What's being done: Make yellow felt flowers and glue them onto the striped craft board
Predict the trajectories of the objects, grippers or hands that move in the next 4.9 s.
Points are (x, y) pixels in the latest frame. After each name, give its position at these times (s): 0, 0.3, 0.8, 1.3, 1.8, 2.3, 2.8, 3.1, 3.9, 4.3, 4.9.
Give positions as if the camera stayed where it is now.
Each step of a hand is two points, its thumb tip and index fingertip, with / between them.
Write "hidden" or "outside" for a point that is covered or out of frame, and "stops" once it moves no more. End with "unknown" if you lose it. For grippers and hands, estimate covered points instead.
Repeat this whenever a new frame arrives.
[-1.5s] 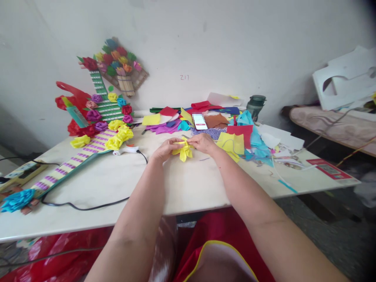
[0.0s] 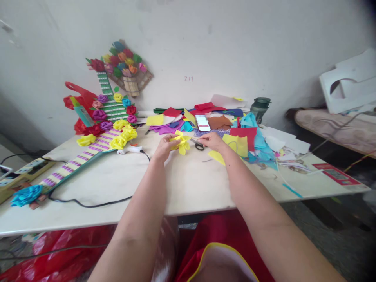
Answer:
yellow felt flower: (181, 143) (185, 142) (190, 142) (188, 148) (190, 152) (191, 154) (190, 155) (190, 155) (190, 153) (189, 153) (187, 155)
thin wooden stick: (194, 140) (196, 135) (197, 133) (195, 135) (193, 137) (192, 138) (192, 139) (192, 139) hidden hidden hidden
left hand: (181, 142)/(179, 137) (184, 141)/(181, 136) (188, 141)/(185, 135) (186, 137)/(187, 141) (188, 142)/(188, 145) (188, 146)/(188, 147) (188, 147)/(188, 148) (188, 146)/(188, 147) (188, 146)/(187, 149) (188, 146)/(188, 148) (188, 146)/(188, 146)
right hand: (198, 141)/(198, 143) (196, 137)/(200, 145) (195, 136)/(200, 141) (192, 140)/(201, 143) (191, 142)/(199, 144) (191, 143)/(198, 145) (190, 143)/(196, 147) (189, 143)/(196, 147) (193, 142)/(189, 142) stops

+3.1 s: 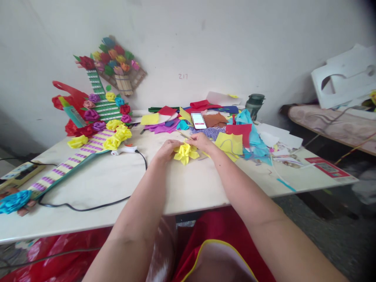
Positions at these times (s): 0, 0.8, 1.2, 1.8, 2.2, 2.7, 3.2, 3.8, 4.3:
right hand: (185, 141)/(192, 145) (188, 140)/(185, 140) (189, 141)/(185, 141) (188, 143)/(185, 142) (188, 144)/(183, 143) (189, 146)/(183, 144) (188, 145)/(182, 142) (186, 144)/(182, 141) (186, 143)/(184, 144)

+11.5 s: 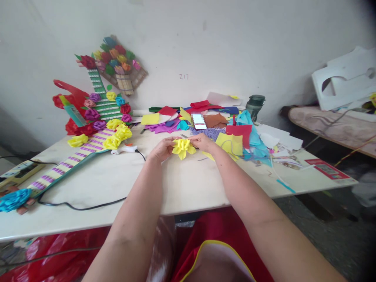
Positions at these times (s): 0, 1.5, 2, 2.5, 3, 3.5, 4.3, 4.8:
left hand: (177, 145)/(181, 138) (179, 142)/(181, 139) (179, 142)/(180, 137) (174, 137)/(177, 136) (177, 138)/(178, 138) stops
right hand: (189, 142)/(184, 142) (187, 138)/(184, 136) (190, 137)/(185, 134) (189, 137)/(184, 136) stops

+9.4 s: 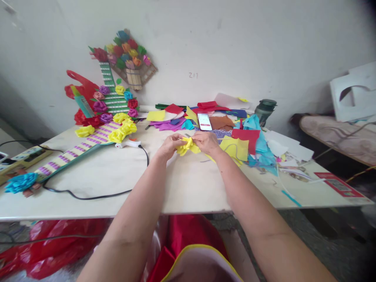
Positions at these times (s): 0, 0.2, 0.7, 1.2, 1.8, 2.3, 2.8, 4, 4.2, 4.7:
left hand: (186, 143)/(185, 140) (186, 143)/(184, 140) (188, 144)/(186, 140) (187, 145)/(187, 141) (186, 143)/(185, 139) (183, 141)/(183, 133) (185, 139)/(184, 131) (185, 142)/(186, 132) (186, 144)/(188, 135) (186, 147)/(190, 142)
right hand: (194, 140)/(189, 141) (193, 139)/(190, 141) (194, 140)/(189, 140) (194, 140)/(191, 139) (197, 138)/(196, 138) (204, 137)/(203, 138) (195, 139)/(198, 143) (194, 143)/(197, 145) stops

